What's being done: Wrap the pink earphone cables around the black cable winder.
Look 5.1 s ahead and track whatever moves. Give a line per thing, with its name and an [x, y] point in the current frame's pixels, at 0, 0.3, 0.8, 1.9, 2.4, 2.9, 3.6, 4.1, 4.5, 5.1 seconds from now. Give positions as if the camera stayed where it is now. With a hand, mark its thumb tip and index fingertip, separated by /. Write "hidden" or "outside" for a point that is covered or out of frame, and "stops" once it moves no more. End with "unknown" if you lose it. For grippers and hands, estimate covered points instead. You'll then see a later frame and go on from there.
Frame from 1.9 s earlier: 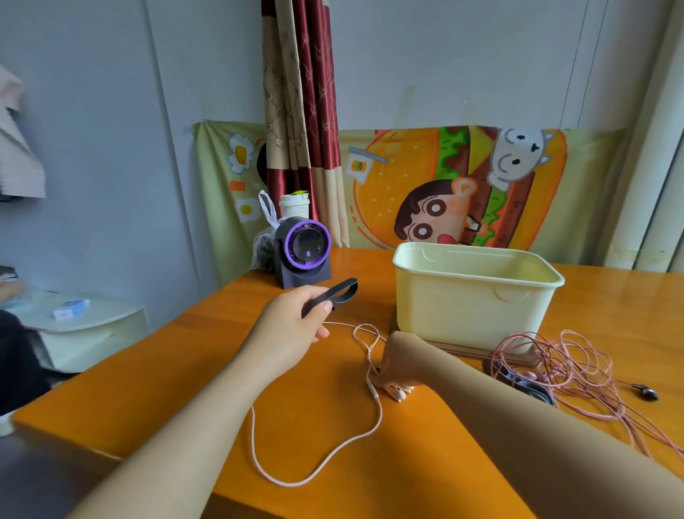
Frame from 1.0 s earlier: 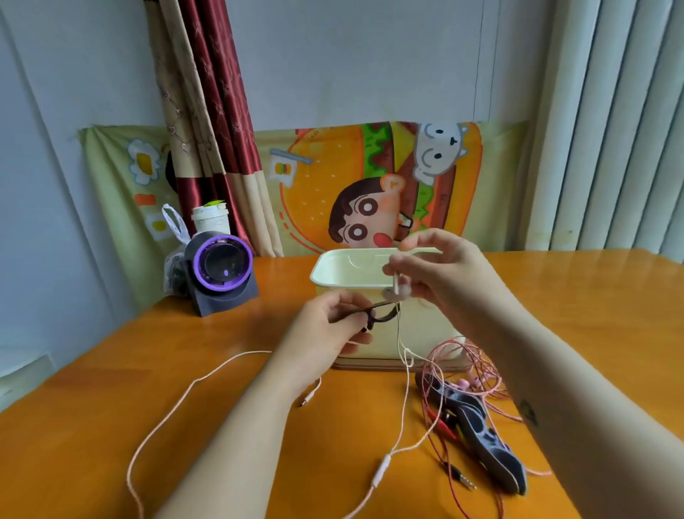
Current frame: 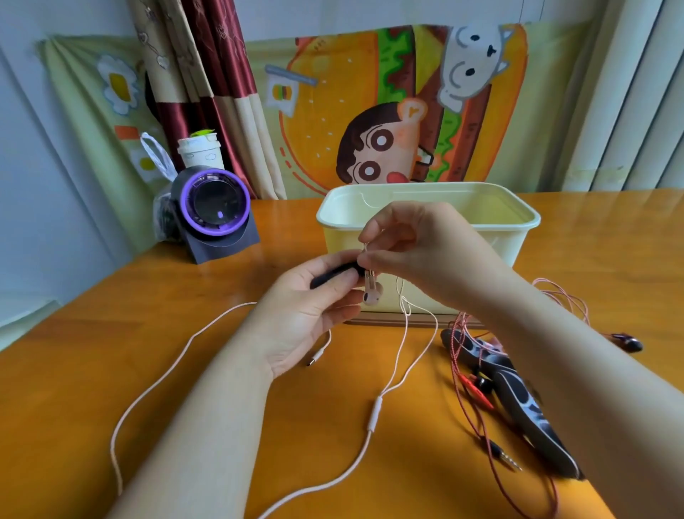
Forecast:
black cable winder: [344, 273] [373, 275] [371, 283] [331, 248] [334, 250] [342, 250] stops
pale pink earphones: [404, 310] [401, 301] [375, 306] [341, 277] [338, 273] [342, 283] [346, 268] [348, 267] [348, 265] [353, 262]
left hand: [356, 274]/[370, 255] [357, 252]/[381, 274] [362, 273]/[375, 261] [343, 241]/[336, 235] [331, 252]/[336, 241] [338, 253]/[346, 246] [332, 249]/[345, 249] [334, 252]/[343, 250] [345, 254]/[348, 245] [348, 255]/[347, 247]
right hand: [356, 258]/[360, 247] [356, 249]/[367, 236] [348, 258]/[352, 245] [343, 248]/[323, 268] [340, 266]/[333, 268] [340, 271]/[332, 276] [333, 284]/[336, 282] [344, 269]/[345, 263] [351, 267]/[340, 262] [349, 268]/[347, 268]

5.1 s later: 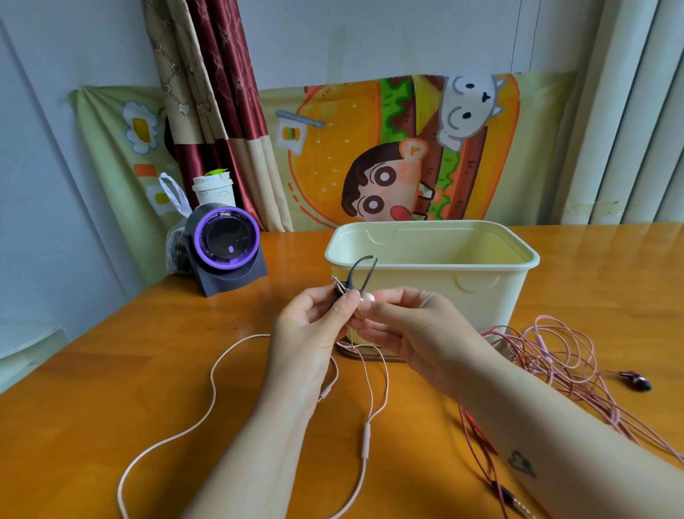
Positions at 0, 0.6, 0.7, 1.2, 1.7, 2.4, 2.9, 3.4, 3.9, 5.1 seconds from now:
black cable winder: [348, 286] [349, 284] [350, 286] [399, 338] [388, 326] [328, 279] [342, 300] [346, 309] [334, 295] [384, 314]
pale pink earphones: [361, 302] [361, 301] [359, 305] [398, 365] [390, 355] [343, 299] [354, 301] [358, 306] [345, 291] [397, 328]
left hand: [357, 295]/[354, 285] [358, 293]/[355, 284] [356, 294]/[355, 286] [402, 365]/[372, 335] [393, 354]/[370, 334] [331, 288]/[345, 290] [345, 293]/[357, 290] [345, 306]/[358, 301] [334, 295]/[347, 285] [395, 332]/[401, 313]
right hand: [357, 308]/[355, 307] [361, 309]/[356, 307] [365, 307]/[358, 305] [381, 282]/[379, 326] [354, 298]/[353, 336] [342, 316]/[352, 289] [352, 309]/[351, 292] [363, 310]/[353, 292] [360, 329]/[365, 351] [422, 252]/[417, 267]

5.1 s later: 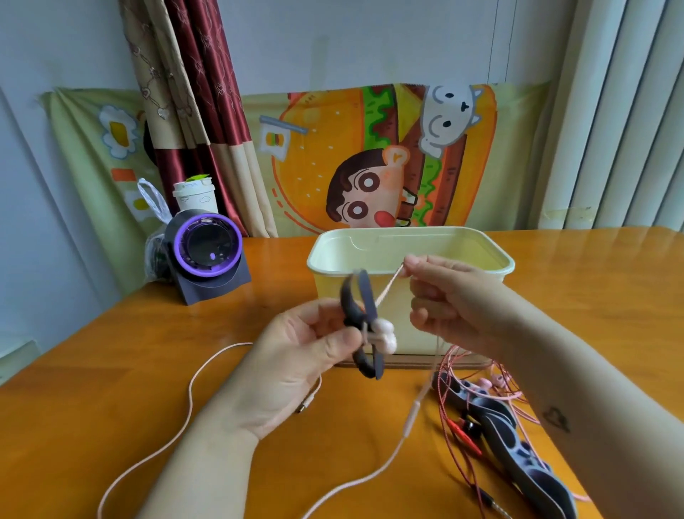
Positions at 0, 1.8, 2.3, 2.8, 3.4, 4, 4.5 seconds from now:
black cable winder: [362, 323] [328, 291] [335, 308] [365, 326] [348, 300] [333, 308] [387, 348]
pale pink earphones: [377, 336] [340, 294] [348, 317] [377, 333] [364, 301] [345, 313] [397, 357]
left hand: [373, 341]/[380, 321] [324, 302]/[332, 283] [352, 315]/[341, 299] [373, 328]/[377, 307] [353, 307]/[360, 286] [328, 313]/[331, 296] [384, 350]/[384, 331]
right hand: [401, 260]/[397, 274] [348, 312]/[358, 352] [340, 346]/[356, 374] [375, 272]/[390, 281] [351, 302]/[360, 332] [351, 352]/[343, 371] [399, 264]/[407, 278]

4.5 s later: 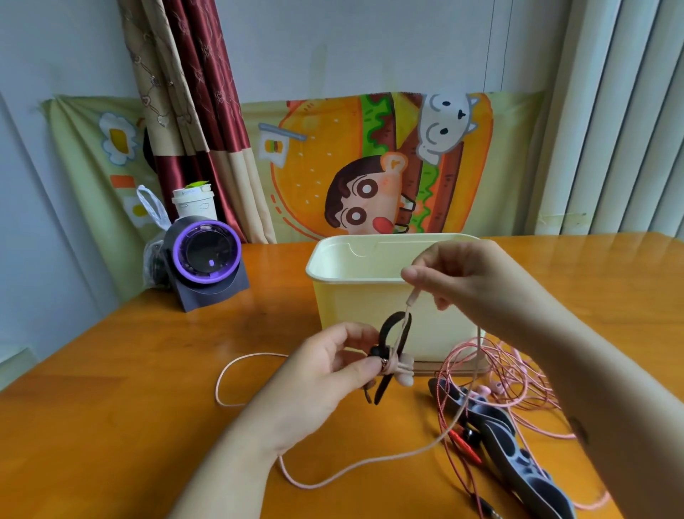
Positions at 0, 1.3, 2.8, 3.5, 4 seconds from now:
black cable winder: [386, 355] [346, 317] [332, 312] [371, 351] [305, 293]
pale pink earphones: [395, 365] [356, 321] [345, 313] [379, 353] [307, 289]
left hand: [383, 358]/[383, 339] [347, 319]/[348, 301] [334, 316]/[340, 301] [365, 351]/[381, 332] [306, 301]/[323, 279]
right hand: [397, 272]/[406, 285] [361, 325]/[364, 345] [353, 310]/[358, 332] [371, 266]/[387, 302] [332, 315]/[338, 347]

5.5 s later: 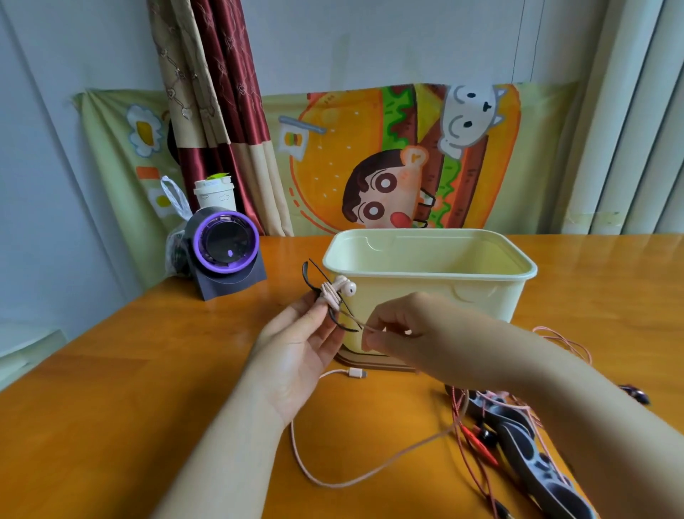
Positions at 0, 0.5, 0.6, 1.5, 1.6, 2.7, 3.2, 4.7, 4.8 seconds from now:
black cable winder: [327, 296] [393, 349] [390, 347] [317, 294] [322, 298] [323, 290] [381, 342] [391, 344] [390, 341]
pale pink earphones: [333, 294] [404, 355] [401, 352] [321, 291] [327, 294] [322, 285] [394, 348] [402, 351] [401, 348]
left hand: [331, 303]/[341, 282] [389, 349]/[392, 331] [386, 347]/[392, 326] [316, 302]/[322, 283] [323, 302]/[331, 281] [323, 298]/[336, 277] [379, 341]/[384, 326] [387, 345]/[389, 325] [391, 343]/[392, 322]
right hand: [363, 330]/[365, 344] [393, 278]/[406, 295] [395, 270]/[402, 293] [362, 323]/[366, 343] [365, 316]/[368, 330] [356, 319]/[362, 356] [387, 289]/[392, 310] [394, 265]/[403, 296] [399, 258]/[406, 294]

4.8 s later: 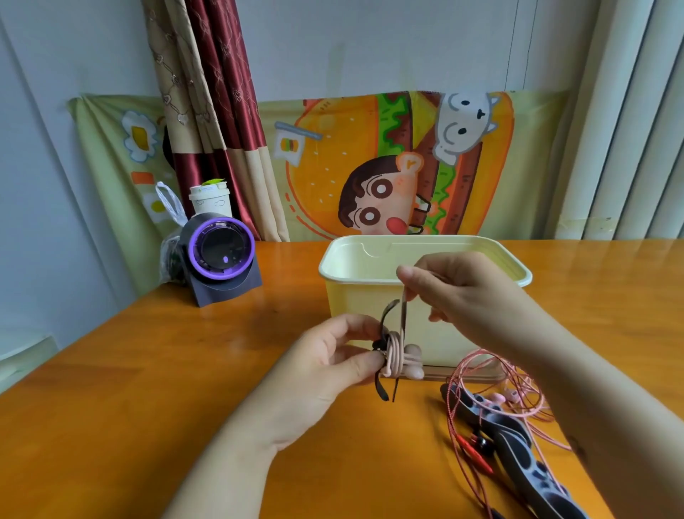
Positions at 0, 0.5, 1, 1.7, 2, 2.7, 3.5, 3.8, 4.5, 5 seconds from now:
black cable winder: [387, 350] [331, 298] [328, 303] [382, 341] [374, 349] [372, 323] [347, 334] [322, 315] [306, 313] [325, 319]
pale pink earphones: [398, 356] [332, 291] [332, 296] [397, 343] [393, 341] [382, 337] [361, 330] [332, 309] [310, 306] [330, 313]
left hand: [388, 351]/[388, 330] [330, 305]/[343, 286] [325, 306]/[331, 298] [385, 337]/[390, 315] [396, 342]/[401, 327] [392, 342]/[397, 313] [360, 324]/[378, 316] [324, 306]/[345, 293] [301, 297]/[330, 282] [323, 302]/[352, 311]
right hand: [395, 266]/[402, 302] [358, 321]/[367, 351] [371, 319]/[368, 332] [380, 308]/[390, 311] [371, 316]/[382, 314] [384, 306]/[390, 305] [372, 309]/[377, 311] [336, 362]/[331, 362] [357, 361]/[334, 362] [360, 374]/[333, 370]

